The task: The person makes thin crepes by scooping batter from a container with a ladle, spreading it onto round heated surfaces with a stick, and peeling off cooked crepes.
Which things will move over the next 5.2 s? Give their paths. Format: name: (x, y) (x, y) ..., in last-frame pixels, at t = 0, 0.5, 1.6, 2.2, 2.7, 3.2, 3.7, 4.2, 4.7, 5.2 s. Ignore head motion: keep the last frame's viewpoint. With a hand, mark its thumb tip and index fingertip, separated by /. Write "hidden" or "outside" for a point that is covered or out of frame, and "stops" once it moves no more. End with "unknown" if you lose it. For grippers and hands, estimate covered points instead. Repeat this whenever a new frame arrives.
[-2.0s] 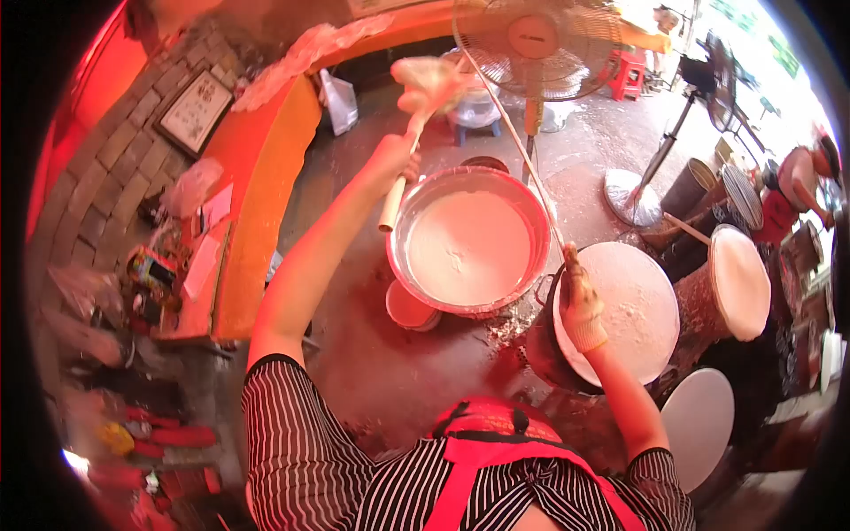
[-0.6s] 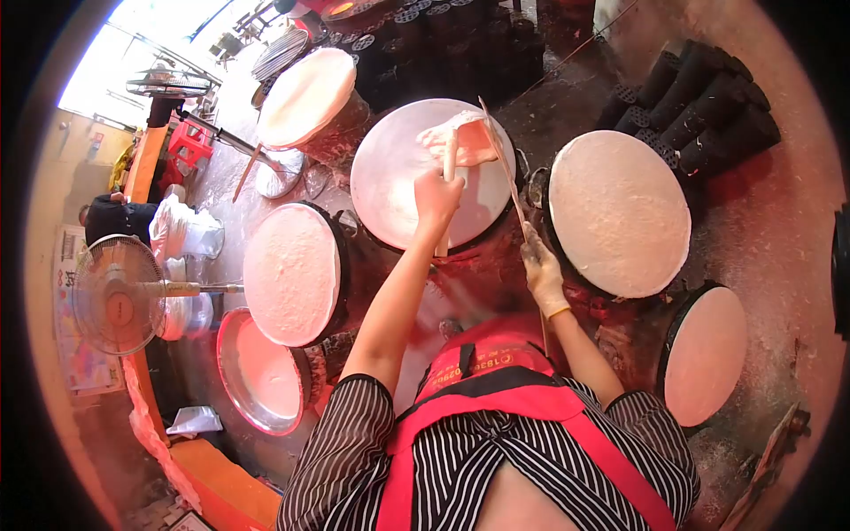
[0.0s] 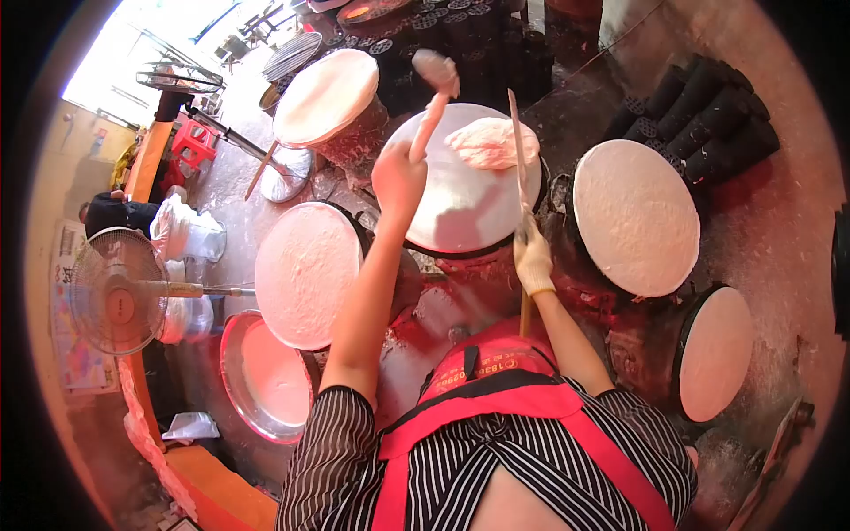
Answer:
ladle with pale wooden handle: (422, 135) (363, 292) (396, 355) (421, 367) (412, 364) (364, 371) (337, 436) (358, 417) (412, 386) (442, 361)
long flat wooden spreading stick: (522, 206) (489, 210) (493, 176) (493, 186) (512, 212) (488, 288) (390, 269) (415, 292) (505, 272) (560, 260)
left hand: (417, 150)/(415, 147) (379, 294)/(378, 303) (408, 338)/(411, 342) (441, 357)/(435, 348) (436, 360)/(429, 350) (385, 382)/(376, 364) (354, 438)/(348, 423) (378, 424)/(376, 409) (437, 389)/(430, 372) (449, 357)/(454, 353)
right hand: (520, 223)/(526, 203) (486, 213)/(489, 202) (507, 175)/(500, 167) (510, 184)/(497, 181) (555, 220)/(541, 213) (509, 325)/(512, 304) (386, 267)/(397, 250) (426, 297)/(420, 280) (522, 285)/(515, 270) (554, 236)/(547, 222)

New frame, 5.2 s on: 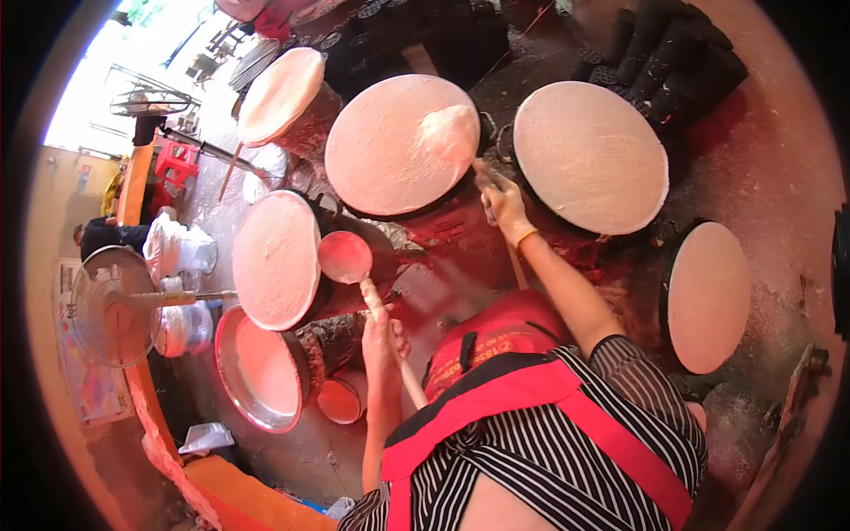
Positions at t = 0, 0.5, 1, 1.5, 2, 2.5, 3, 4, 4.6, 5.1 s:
ladle with pale wooden handle: (377, 312) (386, 285) (389, 241) (343, 347) (292, 439) (229, 418) (186, 322) (220, 257) (229, 354) (248, 384)
long flat wooden spreading stick: (494, 199) (473, 188) (459, 205) (451, 251) (266, 343) (257, 178) (284, 48) (292, 243) (275, 295) (285, 277)
thin round crepe: (276, 259) (276, 259) (276, 259) (276, 259) (276, 259) (227, 211) (259, 84) (280, 101) stops
left hand: (382, 307)/(390, 304) (389, 271)/(395, 271) (394, 209)/(396, 213) (347, 337)/(348, 335) (288, 431)/(293, 429) (225, 414)/(230, 408) (184, 323)/(188, 312) (217, 261)/(218, 260) (227, 347)/(231, 350) (251, 377)/(254, 385)
right hand: (481, 174)/(475, 164) (483, 197)/(477, 188) (481, 212)/(472, 204) (472, 269)/(465, 249) (278, 334)/(272, 325) (175, 219)/(178, 216) (270, 56)/(275, 60) (310, 271)/(306, 252) (273, 301)/(274, 285) (281, 278)/(281, 264)

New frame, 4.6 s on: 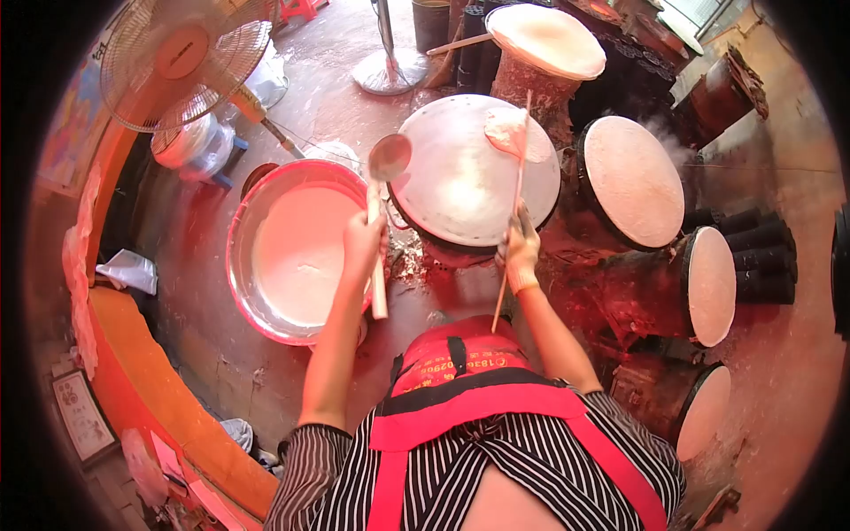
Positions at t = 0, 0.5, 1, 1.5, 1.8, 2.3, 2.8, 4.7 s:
ladle with pale wooden handle: (375, 219) (419, 286) (433, 344) (465, 372) (478, 383) (455, 356) (370, 395) (484, 366)
long flat wooden spreading stick: (515, 210) (539, 203) (551, 164) (543, 136) (537, 164) (576, 186) (475, 257) (542, 214)
left hand: (383, 210)/(384, 217) (437, 281)/(433, 294) (445, 329)/(445, 334) (473, 353)/(469, 353) (487, 366)/(482, 366) (466, 342)/(465, 340) (382, 387)/(383, 381) (498, 350)/(497, 350)
right hand: (513, 213)/(519, 199) (540, 202)/(542, 189) (558, 166)/(551, 159) (556, 142)/(544, 137) (563, 155)/(548, 154) (583, 186)/(575, 177) (472, 288)/(470, 262) (553, 228)/(543, 215)

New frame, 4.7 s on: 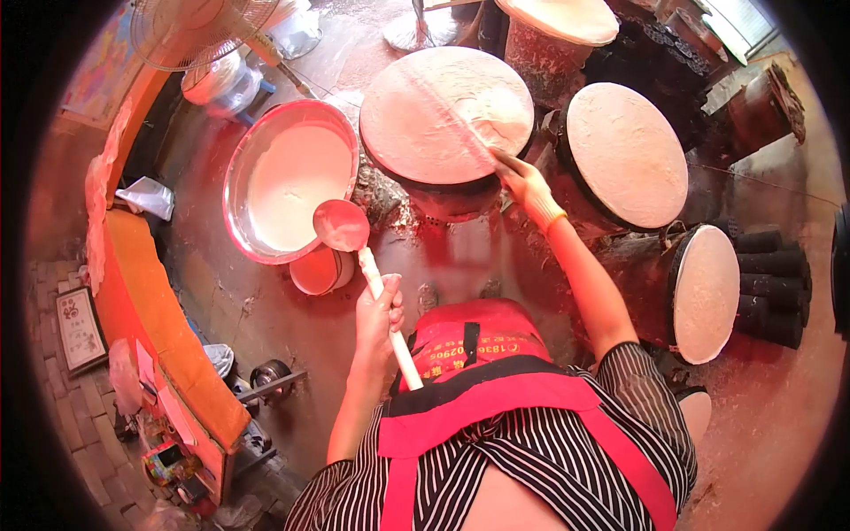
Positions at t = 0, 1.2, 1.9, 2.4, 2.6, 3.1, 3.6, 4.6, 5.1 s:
ladle with pale wooden handle: (379, 289) (409, 181) (320, 244) (375, 259) (446, 247) (584, 236) (576, 245) (654, 308) (670, 301)
long flat wooden spreading stick: (486, 153) (497, 182) (473, 200) (580, 201) (634, 205) (678, 228) (640, 250) (735, 284) (719, 231)
left hand: (394, 275)/(398, 277) (421, 169)/(417, 172) (333, 229)/(333, 233) (383, 248)/(391, 251) (452, 235)/(463, 239) (582, 226)/(589, 233) (576, 235)/(585, 245) (658, 299)/(662, 304) (675, 290)/(677, 293)
right hand: (496, 168)/(490, 155) (502, 215)/(504, 202) (468, 237)/(471, 219) (564, 260)/(586, 249) (623, 259)/(641, 251) (666, 241)/(667, 242) (630, 264)/(623, 266) (718, 320)/(723, 317) (719, 279)/(717, 281)

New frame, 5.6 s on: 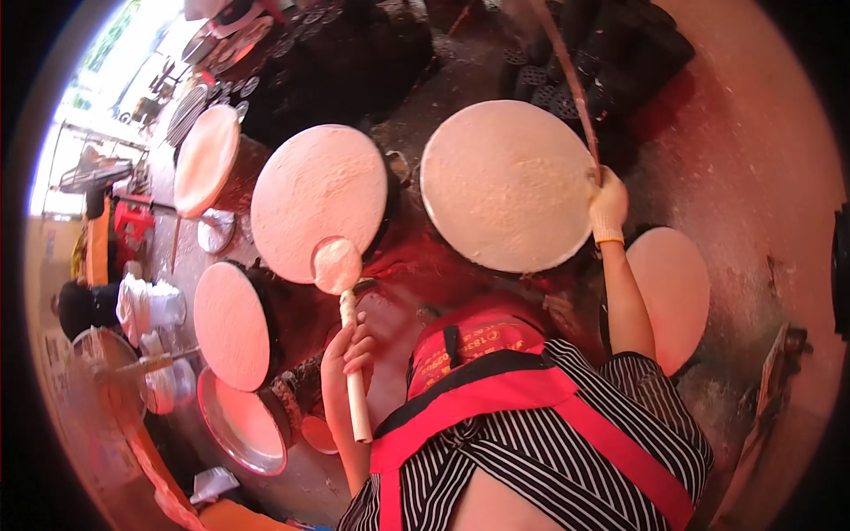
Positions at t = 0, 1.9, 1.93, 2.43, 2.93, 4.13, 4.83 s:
ladle with pale wooden handle: (351, 332) (204, 383) (203, 384) (198, 407) (233, 456) (186, 487) (203, 484)
long flat wooden spreading stick: (584, 117) hidden hidden (187, 221) (178, 275) (198, 442) (225, 409)
thin round crepe: (509, 185) (259, 72) (255, 71) (207, 162) stops

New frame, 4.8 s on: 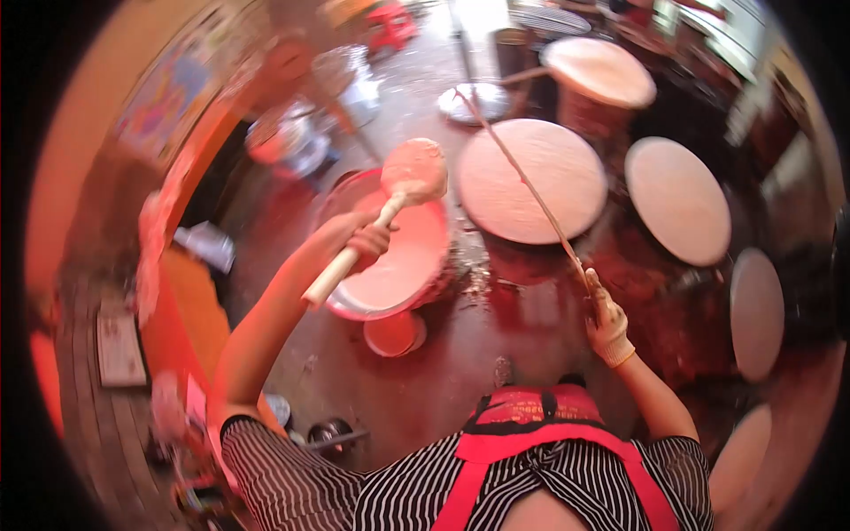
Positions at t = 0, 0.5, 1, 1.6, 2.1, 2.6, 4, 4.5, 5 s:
ladle with pale wooden handle: (376, 228) (803, 302) (792, 363) (828, 317) (810, 296) (795, 303) (729, 366) (725, 358) (705, 305)
long flat wooden spreading stick: (550, 216) (789, 350) (763, 404) (772, 389) (781, 344) (775, 345) (787, 344) (771, 371) (747, 407)
left hand: (379, 207)/(394, 222) (806, 307)/(802, 309) (791, 368)/(795, 358) (828, 323)/(825, 326) (810, 303)/(807, 304) (796, 309)/(792, 312) (732, 375)/(727, 374) (729, 371)/(720, 366) (707, 323)/(702, 322)
right hand: (592, 300)/(593, 271) (768, 415)/(774, 401) (756, 419)/(759, 410) (770, 394)/(772, 389) (780, 347)/(775, 350) (772, 352)/(774, 346) (787, 371)/(785, 361) (771, 400)/(770, 389) (732, 427)/(732, 419)

